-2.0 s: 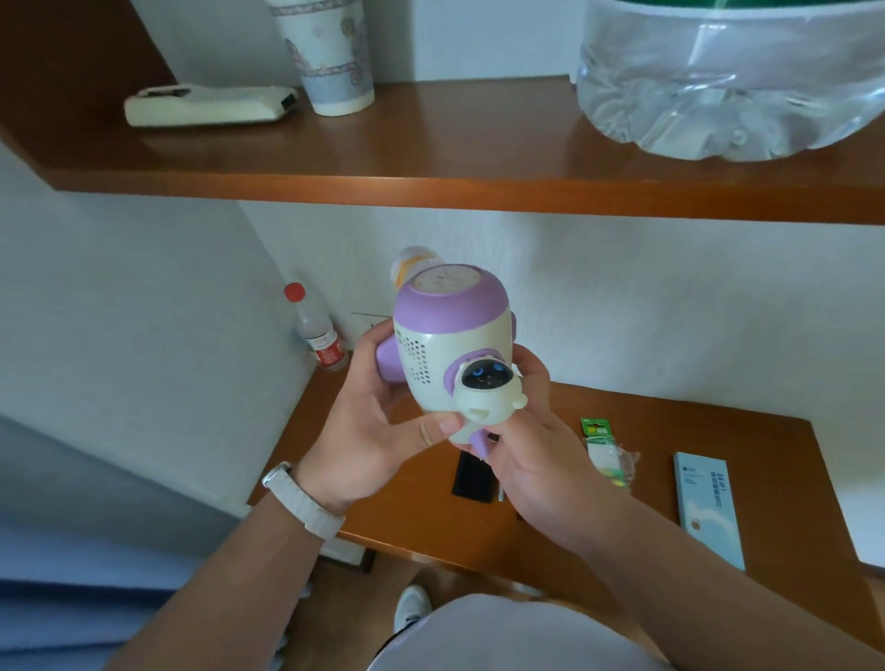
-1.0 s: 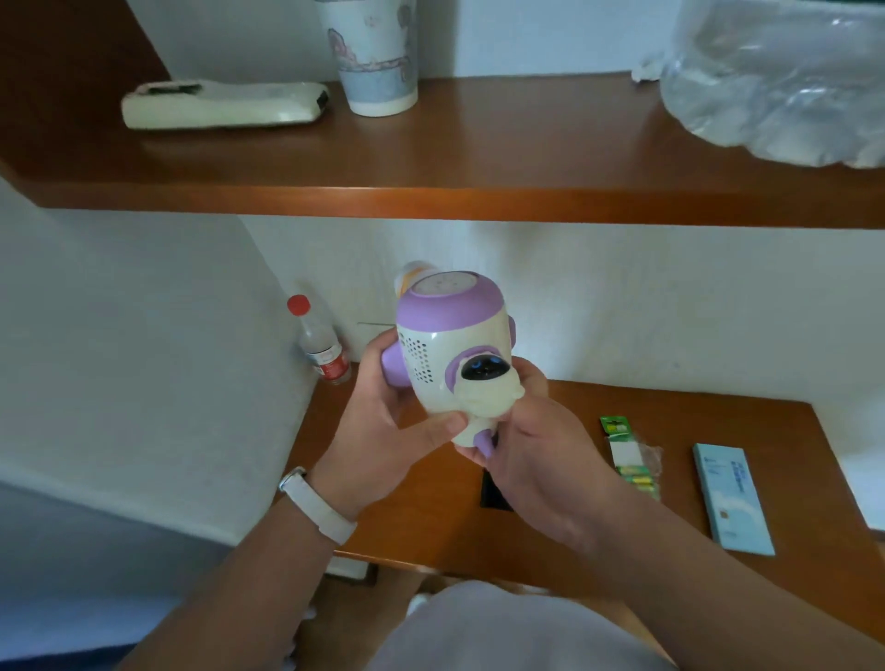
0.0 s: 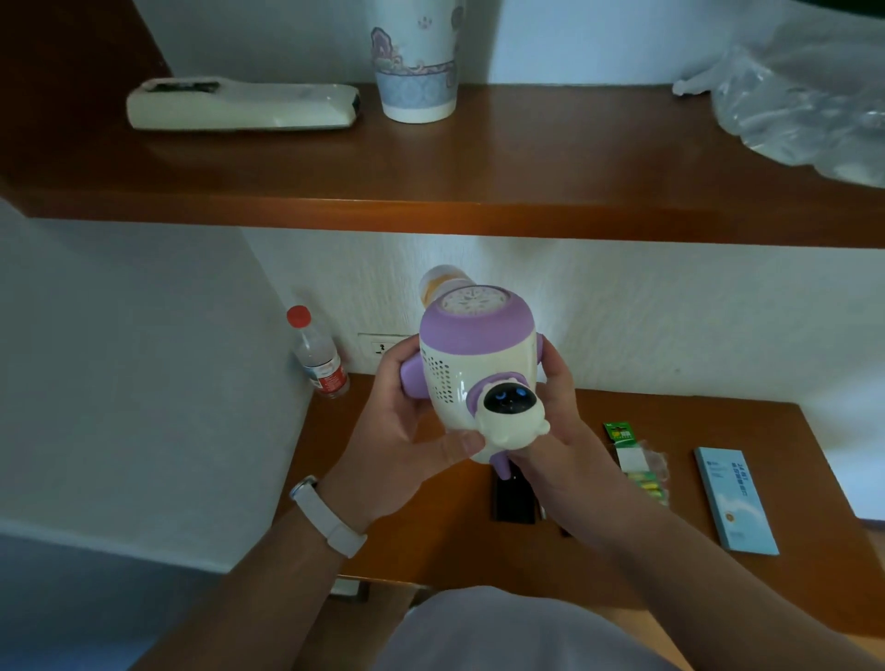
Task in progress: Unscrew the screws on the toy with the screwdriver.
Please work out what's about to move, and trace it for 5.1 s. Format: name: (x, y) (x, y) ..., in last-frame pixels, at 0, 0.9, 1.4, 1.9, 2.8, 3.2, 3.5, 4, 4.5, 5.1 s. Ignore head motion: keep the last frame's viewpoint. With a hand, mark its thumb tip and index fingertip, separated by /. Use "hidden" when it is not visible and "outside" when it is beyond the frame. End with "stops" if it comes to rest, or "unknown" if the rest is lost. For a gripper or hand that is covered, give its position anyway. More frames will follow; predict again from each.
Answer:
white and purple toy: (478, 371) (488, 367) (496, 362) (490, 361) (492, 383) (490, 386) (486, 388) (476, 387) (464, 387) (439, 371)
small white battery cover: hidden hidden hidden hidden hidden hidden hidden hidden (493, 428) (479, 407)
left hand: (481, 416)/(436, 336) (494, 414)/(453, 343) (501, 415)/(458, 341) (498, 414)/(452, 344) (501, 427)/(457, 362) (497, 428)/(453, 364) (495, 428)/(451, 368) (491, 428)/(444, 370) (479, 422)/(436, 374) (462, 392)/(419, 365)
right hand: (477, 430)/(522, 327) (509, 415)/(512, 343) (497, 381)/(519, 334) (507, 378)/(519, 330) (508, 389)/(496, 362) (503, 405)/(483, 374) (501, 402)/(475, 381) (495, 404)/(478, 369) (488, 398)/(466, 373) (469, 428)/(473, 381)

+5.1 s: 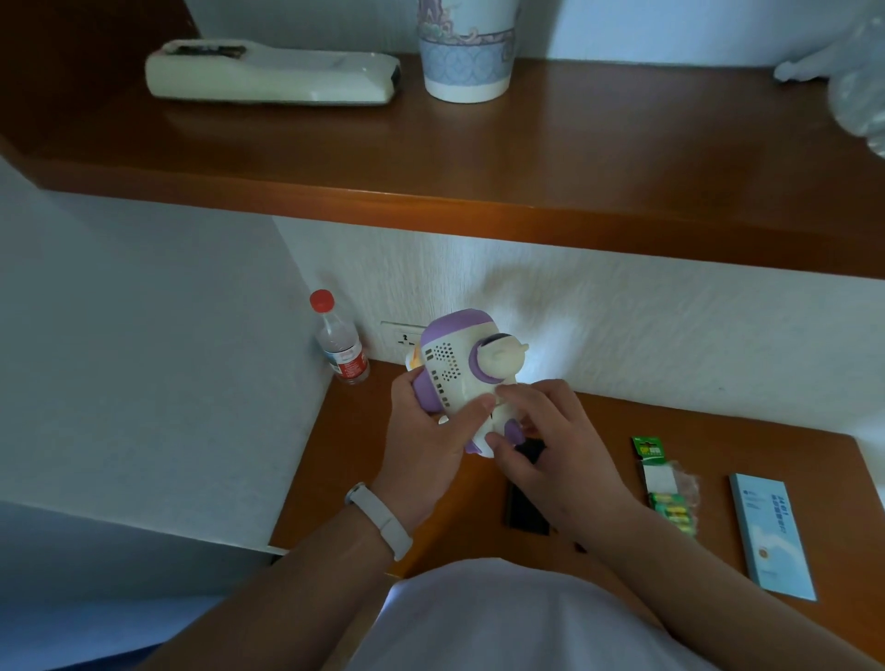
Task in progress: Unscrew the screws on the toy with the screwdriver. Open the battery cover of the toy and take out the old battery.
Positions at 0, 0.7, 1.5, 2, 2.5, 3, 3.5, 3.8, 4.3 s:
white and purple toy: (463, 376) (435, 395) (337, 421) (298, 440) (319, 434) (436, 402) (568, 405) (576, 410) (576, 410)
small white battery cover: (503, 419) (478, 434) (439, 470) (399, 448) stops
bunch of green batteries: hidden hidden (365, 457) (327, 474) (345, 470) (454, 450) (603, 463) (620, 470) hidden
left hand: (487, 401)/(442, 367) (460, 419)/(412, 391) (347, 444)/(325, 419) (306, 458)/(286, 441) (329, 451)/(303, 432) (449, 430)/(412, 387) (570, 430)/(545, 378) (593, 441)/(560, 364) (604, 437)/(541, 339)
right hand: (491, 440)/(499, 390) (461, 451)/(467, 417) (439, 466)/(437, 460) (399, 454)/(402, 460) (402, 449)/(404, 443) (493, 427)/(470, 433) (606, 408)/(563, 395) (618, 413)/(568, 399) (596, 422)/(562, 414)

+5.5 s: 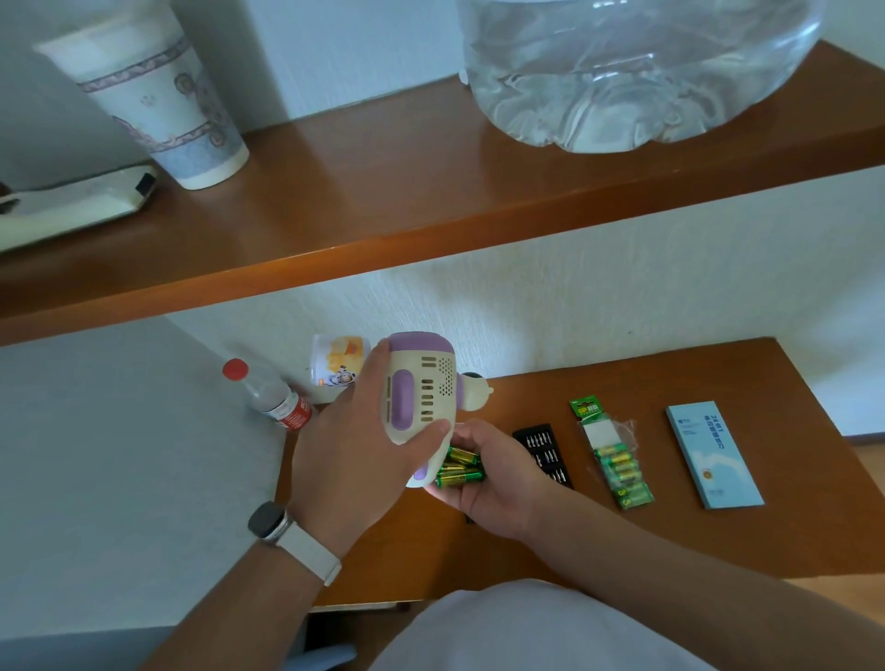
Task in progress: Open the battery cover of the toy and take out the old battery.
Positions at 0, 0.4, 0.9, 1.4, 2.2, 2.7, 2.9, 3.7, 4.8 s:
white and purple toy: (418, 397) (431, 389) (428, 393) (400, 397) (395, 451) (403, 473) (405, 474) (395, 472) (388, 472)
bunch of green batteries: (459, 468) (456, 472) (452, 474) (443, 474) (451, 491) (450, 500) (449, 499) (445, 502) (514, 546)
left hand: (450, 414)/(383, 339) (469, 427)/(416, 348) (467, 432)/(412, 348) (423, 412)/(368, 342) (362, 439)/(386, 424) (386, 472)/(385, 457) (382, 475)/(388, 465) (364, 467)/(362, 459) (495, 494)/(490, 501)
right hand: (438, 437)/(426, 429) (437, 423)/(419, 416) (431, 418)/(408, 417) (425, 434)/(414, 439) (419, 437)/(404, 434) (418, 460)/(410, 450) (417, 460)/(412, 448) (426, 458)/(423, 477) (492, 477)/(489, 500)

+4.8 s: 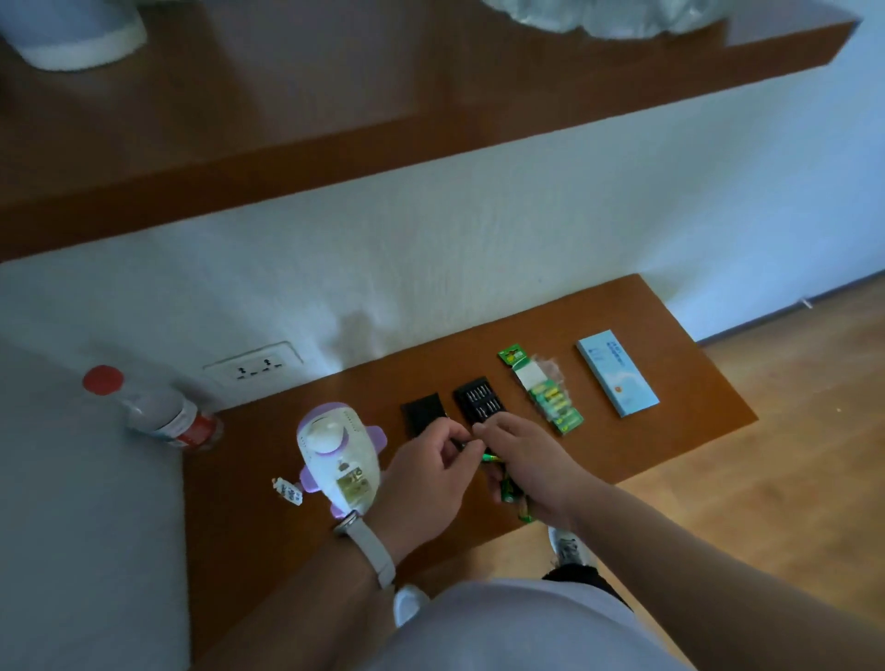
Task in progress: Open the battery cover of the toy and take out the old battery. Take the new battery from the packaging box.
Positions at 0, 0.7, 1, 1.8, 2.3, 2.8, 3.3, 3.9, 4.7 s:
bunch of green batteries: (507, 483) (667, 401) (662, 398) (744, 394) (773, 404) (760, 346) (729, 323) (722, 317) (736, 313)
light blue cardboard box: (617, 372) (617, 372) (617, 372) (617, 372) (613, 374) (674, 314) (643, 318) (641, 313) (644, 311)
left hand: (480, 440)/(475, 448) (628, 373)/(644, 404) (621, 378)/(635, 406) (620, 359)/(586, 363) (635, 353)/(582, 327) (688, 340)/(686, 282) (665, 345)/(663, 290) (666, 339)/(681, 277) (664, 336)/(661, 278)
right hand: (471, 425)/(471, 449) (622, 356)/(633, 377) (623, 358)/(629, 381) (721, 360)/(738, 374) (749, 377)/(756, 384) (723, 303)/(724, 320) (683, 299)/(692, 302) (682, 297)/(683, 304) (694, 291)/(692, 295)

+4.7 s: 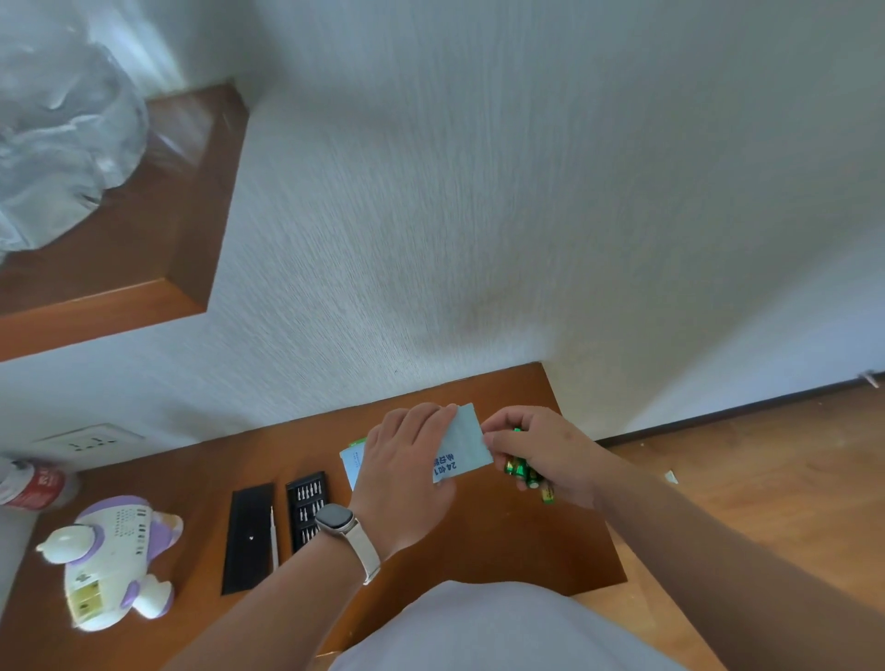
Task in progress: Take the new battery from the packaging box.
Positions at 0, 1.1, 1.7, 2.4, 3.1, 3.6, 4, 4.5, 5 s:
bunch of green batteries: (526, 472) (520, 483) (508, 473) (499, 417) (503, 418) (524, 405) (509, 401) (493, 385) hidden
light blue cardboard box: (422, 450) (441, 458) (448, 468) (466, 477) (477, 472) (472, 467) (479, 468) (473, 473) (469, 467)
left hand: (451, 480)/(451, 410) (457, 490)/(452, 414) (482, 492)/(448, 421) (500, 490)/(466, 414) (512, 487)/(474, 403) (502, 482)/(465, 401) (512, 480)/(475, 394) (507, 475)/(465, 390) (499, 469)/(456, 382)
right hand: (481, 434)/(476, 440) (477, 444)/(465, 447) (468, 433)/(460, 438) (469, 405)/(469, 408) (495, 387)/(486, 396) (486, 383)/(484, 391) (490, 359)/(479, 343) (476, 372)/(450, 372) (470, 404)/(462, 386)

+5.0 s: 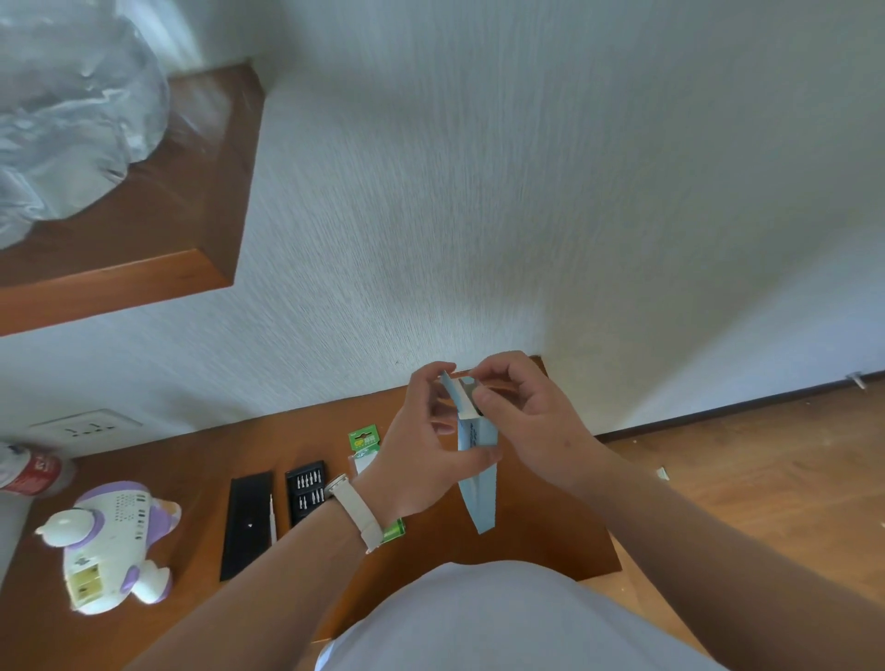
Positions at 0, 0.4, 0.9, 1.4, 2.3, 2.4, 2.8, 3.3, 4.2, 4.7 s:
light blue cardboard box: (476, 451) (473, 422) (477, 406) (475, 411) (470, 458) (466, 468) (453, 471) (459, 470) (458, 463) (458, 463)
green battery blister pack: (369, 461) (369, 461) (369, 461) (369, 461) (369, 461) (369, 461) (369, 461) (369, 461) (358, 461) (348, 464)
left hand: (503, 455)/(461, 370) (474, 419)/(435, 332) (414, 374)/(430, 350) (423, 379)/(440, 388) (437, 437)/(423, 418) (441, 454)/(424, 429) (444, 474)/(433, 447) (447, 473)/(444, 453) (401, 494)/(354, 485) (392, 496)/(359, 482)
right hand: (476, 391)/(468, 374) (456, 448)/(460, 374) (470, 450)/(477, 371) (472, 456)/(475, 371) (477, 447)/(474, 436) (472, 455)/(470, 444) (456, 467)/(461, 455) (462, 465)/(472, 459) (404, 477)/(402, 470) (387, 483)/(393, 458)

